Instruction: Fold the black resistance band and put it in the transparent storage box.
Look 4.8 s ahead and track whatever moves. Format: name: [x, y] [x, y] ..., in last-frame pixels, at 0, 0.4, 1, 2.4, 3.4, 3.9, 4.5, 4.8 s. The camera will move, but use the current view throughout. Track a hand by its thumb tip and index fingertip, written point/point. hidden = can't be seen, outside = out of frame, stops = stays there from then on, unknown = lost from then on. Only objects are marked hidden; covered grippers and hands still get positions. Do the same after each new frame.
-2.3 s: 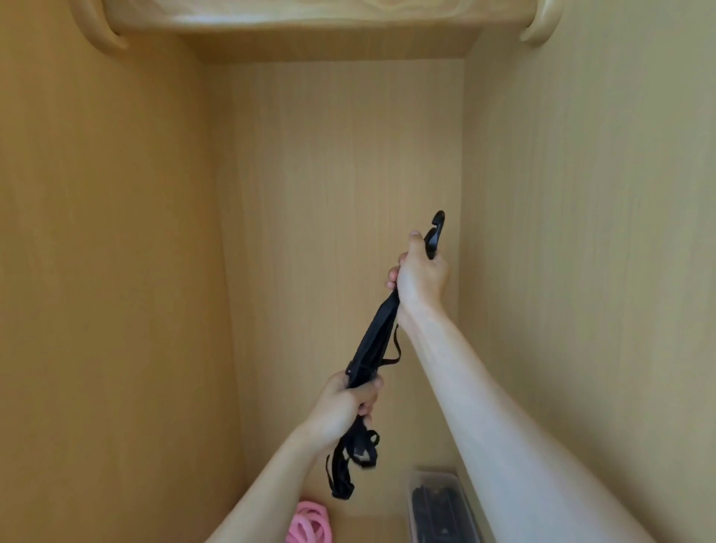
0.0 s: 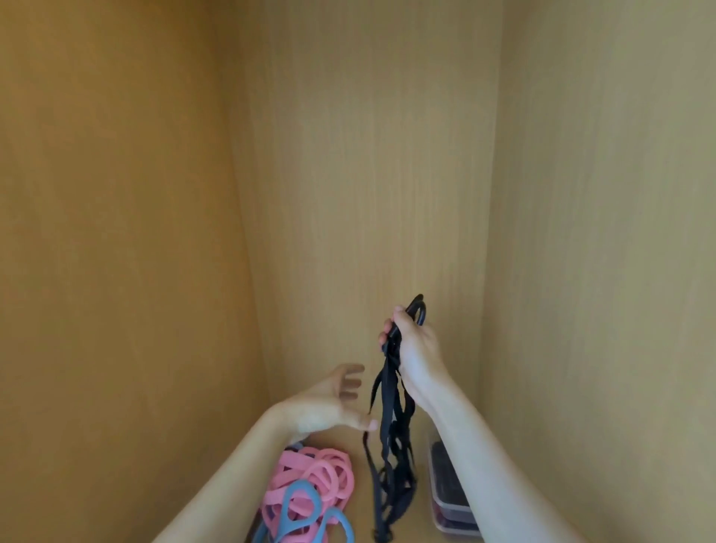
black resistance band: [395, 409] [381, 376] [372, 375] [368, 384] [364, 435] [370, 450] [382, 494] [376, 529]
right hand: [393, 310]/[391, 325] [416, 295]/[409, 308] [408, 401]/[396, 406] [379, 410]/[379, 413] [359, 444]/[359, 420] [354, 471]/[368, 428] [374, 517]/[371, 498] outside

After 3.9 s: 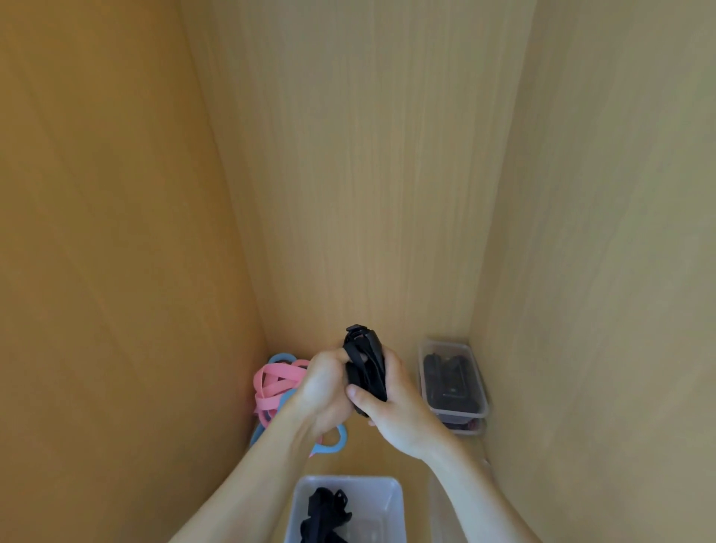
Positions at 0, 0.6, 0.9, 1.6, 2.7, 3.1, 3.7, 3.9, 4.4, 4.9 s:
black resistance band: [365, 364] [376, 403] [372, 433] [359, 501] [373, 520] [361, 517] [354, 519] [357, 519] [370, 518] [371, 520]
transparent box lid: [450, 509] [450, 509] [450, 509] [450, 509] [450, 509] [450, 509] [450, 509] [450, 509] [450, 509] [466, 539]
left hand: [365, 363]/[377, 354] [377, 412]/[377, 393] [358, 455]/[359, 423] [340, 517]/[353, 482] [347, 520]/[353, 498] [348, 537]/[353, 492] [337, 532]/[354, 496] [337, 524]/[351, 494] [356, 523]/[352, 497] [355, 531]/[350, 500]
right hand: [348, 384]/[363, 344] [367, 423]/[365, 406] [362, 459]/[364, 446] [353, 517]/[379, 500] [385, 538]/[376, 505] [375, 535]/[370, 529] [360, 531]/[360, 538] [375, 527]/[360, 521] outside outside

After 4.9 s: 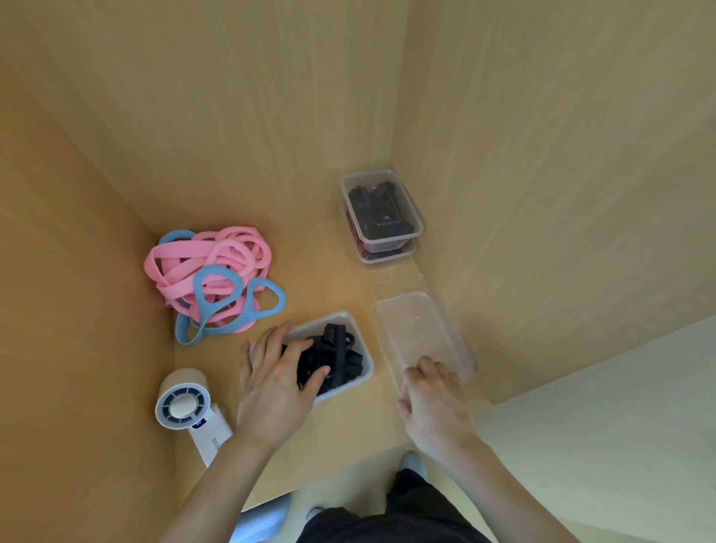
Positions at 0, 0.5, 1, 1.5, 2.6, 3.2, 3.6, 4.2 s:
black resistance band: [332, 355] [335, 360] [336, 361] [326, 357] [312, 357] stops
transparent box lid: [423, 338] [417, 331] [381, 335] [349, 334] [311, 358] [319, 356] [319, 355] [310, 359]
left hand: [321, 369]/[309, 348] [320, 372]/[330, 327] [331, 365]/[346, 341] [331, 369]/[295, 319] [307, 394]/[252, 334] [314, 360]/[284, 319] [334, 376]/[287, 328] [337, 393]/[290, 323]
right hand: [394, 393]/[402, 386] [440, 378]/[435, 375] [450, 319]/[450, 320] [395, 303]/[389, 300] [326, 313]/[331, 307] [333, 312]/[323, 310] [339, 308]/[325, 312] [315, 359]/[319, 348]

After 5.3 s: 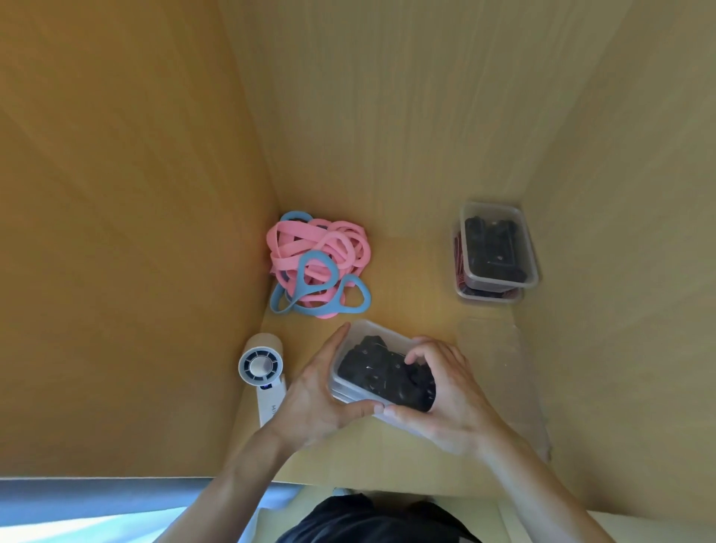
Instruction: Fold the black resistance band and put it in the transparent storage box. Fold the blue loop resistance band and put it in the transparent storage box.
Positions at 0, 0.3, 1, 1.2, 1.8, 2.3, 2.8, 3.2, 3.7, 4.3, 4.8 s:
black resistance band: [392, 373] [391, 367] [396, 336] [430, 293] [496, 213] [503, 209] [505, 227] stops
transparent storage box: [386, 371] [387, 365] [393, 332] [430, 291] [501, 226] [506, 223] stops
transparent box lid: [386, 366] [388, 360] [395, 326] [438, 284] [502, 221] [506, 218] [512, 221] stops
transparent storage box: [360, 396] [356, 403] [366, 382] [379, 363] [399, 362] [393, 350] [378, 353] [379, 338] stops
blue loop resistance band: [317, 284] [317, 284] [317, 284] [317, 284] [317, 284] [317, 284] [317, 284] [317, 284] [328, 279] [309, 293] [311, 265]
left hand: [383, 407]/[349, 324] [381, 398]/[353, 327] [389, 368]/[356, 288] [386, 388]/[358, 301] [391, 426]/[381, 327] [408, 414]/[377, 323] [405, 402]/[364, 320] [342, 329]/[331, 299] [335, 281]/[324, 267] [289, 274]/[288, 272] [305, 281]/[312, 270]
right hand: [383, 412]/[407, 365] [385, 403]/[409, 356] [385, 374]/[413, 325] [420, 322]/[446, 292] [467, 218]/[519, 214] [483, 213]/[532, 212] [394, 289]/[385, 286] [380, 311]/[372, 311] [382, 304]/[375, 306] [344, 297]/[351, 289] [314, 251]/[321, 249]

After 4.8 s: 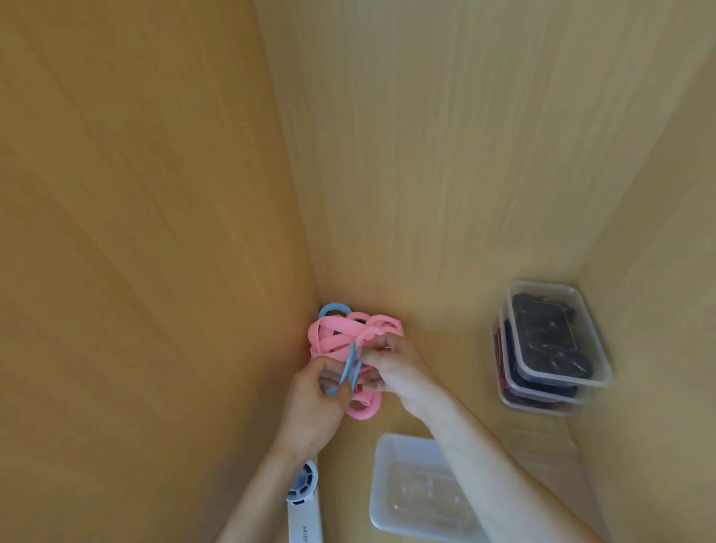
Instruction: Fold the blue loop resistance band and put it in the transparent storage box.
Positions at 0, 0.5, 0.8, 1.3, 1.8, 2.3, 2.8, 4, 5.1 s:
blue loop resistance band: [350, 367] [334, 332] [327, 299] [324, 240] [358, 206] [416, 196] [464, 216] [498, 178] [440, 244]
left hand: [345, 385]/[352, 375] [339, 385]/[329, 354] [344, 374]/[327, 346] [335, 313]/[314, 293] [364, 295]/[358, 292] [367, 229]/[368, 213] [448, 177]/[465, 178] [482, 220]/[494, 225] [477, 170]/[455, 169]
right hand: [354, 354]/[361, 352] [335, 314]/[335, 299] [327, 267]/[323, 255] [325, 160]/[315, 142] [366, 37]/[351, 22] [436, 19]/[419, 9] [474, 15]/[461, 9] outside [421, 312]/[418, 310]

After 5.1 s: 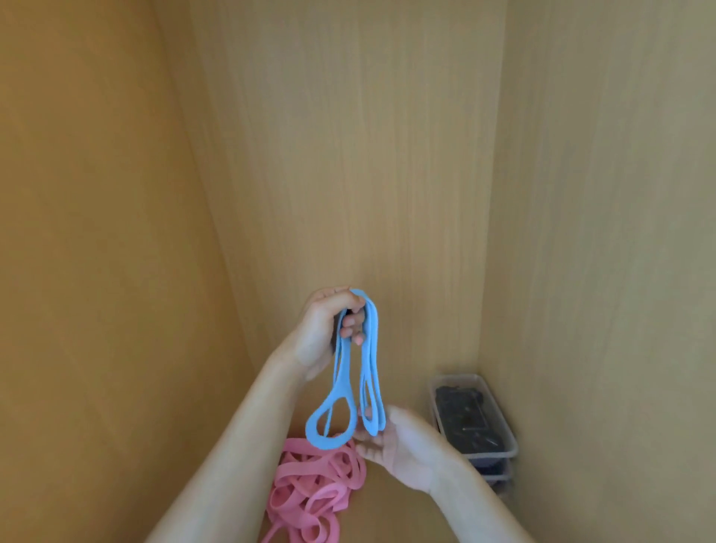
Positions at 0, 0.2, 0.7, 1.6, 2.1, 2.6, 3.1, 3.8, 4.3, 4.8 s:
blue loop resistance band: [356, 358] [358, 363] [361, 373] [398, 399] [396, 403] [384, 421] [376, 436] [374, 450] [373, 499] [385, 521]
left hand: [365, 307]/[351, 308] [361, 304]/[345, 306] [359, 313]/[349, 323] [413, 443]/[392, 392] [371, 404]/[382, 407] [371, 414]/[387, 409] [358, 430]/[374, 428] [375, 460]/[388, 441] [368, 506]/[382, 480] [381, 523]/[396, 487]
right hand: [355, 417]/[353, 416] [359, 412]/[348, 417] [368, 423]/[352, 410] [406, 375]/[402, 368] [419, 389]/[416, 380] [404, 428]/[395, 410] [398, 443]/[384, 428] [396, 447]/[386, 429] [393, 481]/[382, 476] [403, 497]/[390, 494]

